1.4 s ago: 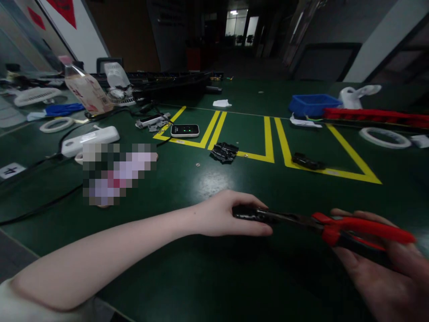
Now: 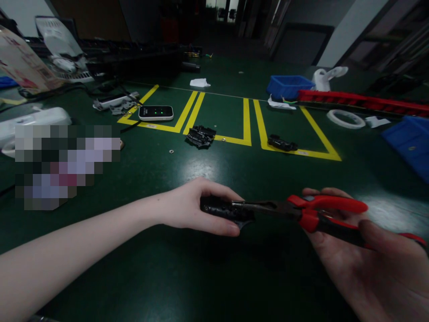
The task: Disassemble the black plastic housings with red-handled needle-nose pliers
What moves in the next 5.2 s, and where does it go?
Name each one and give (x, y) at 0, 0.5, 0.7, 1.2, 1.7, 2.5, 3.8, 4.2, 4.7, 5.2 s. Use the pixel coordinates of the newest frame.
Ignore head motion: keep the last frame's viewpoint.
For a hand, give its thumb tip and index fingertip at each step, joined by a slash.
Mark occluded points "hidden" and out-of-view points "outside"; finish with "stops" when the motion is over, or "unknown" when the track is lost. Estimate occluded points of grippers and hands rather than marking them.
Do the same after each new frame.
red-handled needle-nose pliers: (305, 213) (306, 219) (305, 221) (300, 224) (312, 216) (323, 213) (326, 209) stops
black plastic housing: (227, 209) (226, 218) (223, 220) (221, 224) (226, 210) (235, 218) (236, 207) stops
left hand: (237, 235)/(250, 215) (230, 249)/(252, 222) (225, 252)/(251, 224) (216, 267)/(244, 235) (241, 240)/(256, 211) (254, 243)/(261, 192) (255, 235)/(273, 193) (253, 231)/(272, 191) (255, 234)/(272, 195) (251, 229)/(263, 191)
right hand: (356, 211)/(333, 193) (361, 216)/(330, 190) (359, 222)/(329, 192) (348, 223)/(318, 193) (358, 219)/(343, 191) (374, 214)/(357, 194) (379, 212)/(360, 193) (377, 210)/(360, 192) (378, 210)/(361, 194) (385, 208)/(361, 188)

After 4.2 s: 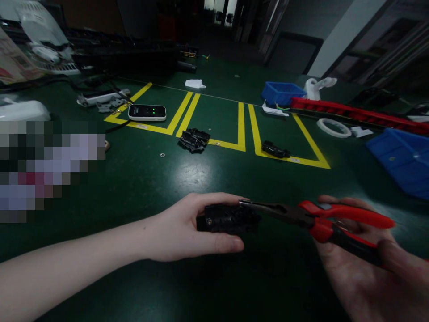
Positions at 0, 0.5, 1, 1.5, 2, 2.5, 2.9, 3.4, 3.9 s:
red-handled needle-nose pliers: (318, 221) (317, 221) (318, 220) (316, 220) (332, 210) (291, 195) (262, 185) (259, 186) (259, 163)
black plastic housing: (228, 218) (229, 219) (228, 217) (226, 214) (224, 214) (220, 215) (224, 211) (213, 197) (204, 183)
left hand: (246, 249)/(266, 203) (248, 252)/(266, 207) (244, 246)/(257, 202) (243, 242)/(257, 199) (233, 235)/(244, 197) (222, 226)/(236, 194) (223, 228)/(246, 215) (217, 204)/(226, 190) (214, 194)/(218, 175)
right hand: (369, 226)/(352, 204) (370, 226)/(353, 206) (378, 225)/(354, 202) (375, 225)/(351, 201) (401, 215)/(361, 189) (317, 205)/(343, 173) (275, 204)/(291, 173) (260, 200)/(260, 170) (262, 172)/(252, 158)

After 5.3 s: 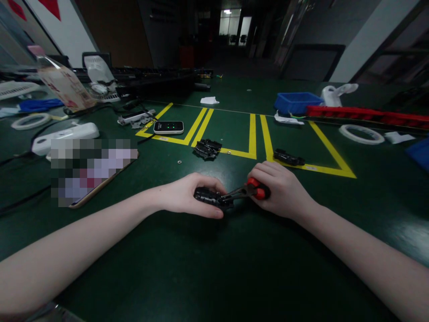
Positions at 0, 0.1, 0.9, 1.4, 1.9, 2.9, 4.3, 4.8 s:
red-handled needle-nose pliers: (253, 189) (254, 189) (257, 186) (256, 189) (258, 193) (255, 193) (249, 197) (248, 197)
left hand: (223, 216)/(228, 204) (223, 217)/(228, 203) (226, 205)/(226, 184) (221, 205)/(232, 186) (231, 215)/(223, 175) (231, 207)/(222, 171) (231, 211)/(224, 173) (230, 212)/(224, 178)
right hand: (249, 188)/(250, 186) (250, 189)/(250, 188) (254, 187)/(256, 188) (253, 189)/(255, 190) (256, 194)/(256, 193) (253, 195)/(254, 195) (238, 201)/(245, 194) (240, 200)/(246, 197)

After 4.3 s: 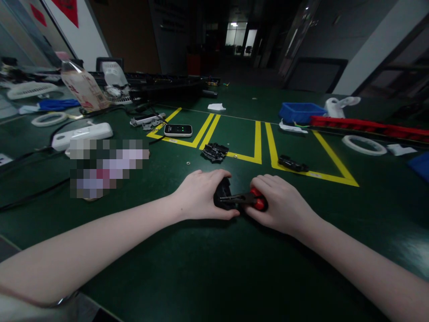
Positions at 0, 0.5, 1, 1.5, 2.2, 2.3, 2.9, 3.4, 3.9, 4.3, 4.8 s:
left hand: (238, 212)/(232, 176) (237, 213)/(231, 181) (241, 213)/(231, 181) (240, 214)/(232, 179) (242, 214)/(232, 182) (241, 212)/(233, 178) (240, 209)/(231, 181) (240, 214)/(232, 185) (238, 211)/(236, 174) (242, 209)/(234, 178) (237, 215)/(237, 177)
right hand: (245, 203)/(251, 196) (247, 202)/(252, 199) (246, 201)/(252, 200) (252, 200)/(258, 196) stops

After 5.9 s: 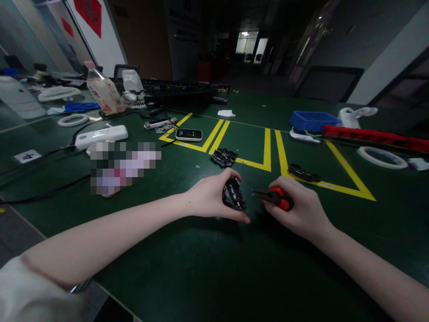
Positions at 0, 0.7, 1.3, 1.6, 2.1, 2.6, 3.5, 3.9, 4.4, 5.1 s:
red-handled needle-nose pliers: (278, 198) (283, 194) (285, 199) (286, 202) (287, 206) (282, 202) (282, 199) (281, 207) (280, 214) (282, 212)
black plastic housing: (233, 194) (233, 208) (236, 213) (236, 212) (241, 206) (237, 202) (234, 201) (233, 204) stops
left hand: (249, 221)/(241, 179) (249, 232)/(228, 191) (252, 236)/(227, 200) (246, 227)/(235, 204) (250, 222)/(244, 206) (250, 213)/(248, 204) (249, 217)/(229, 208) (245, 216)/(227, 215) (246, 221)/(227, 215) (247, 216)/(228, 216)
right hand: (264, 200)/(270, 197) (275, 199)/(278, 189) unknown

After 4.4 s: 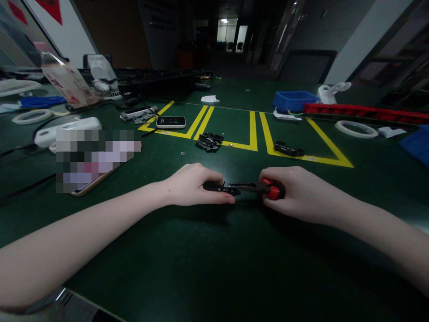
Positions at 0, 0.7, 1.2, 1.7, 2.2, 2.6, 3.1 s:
red-handled needle-nose pliers: (268, 189) (270, 186) (273, 182) (271, 188) (270, 188) stops
left hand: (235, 199)/(216, 196) (235, 193)/(217, 197) (236, 205)/(218, 194) (235, 202)/(218, 193) (235, 200)/(225, 188) stops
right hand: (261, 199)/(267, 197) (266, 192)/(269, 189) (267, 189)/(273, 183) (264, 196)/(269, 193) (263, 195)/(269, 193) (263, 190)/(265, 186) (262, 190)/(263, 186)

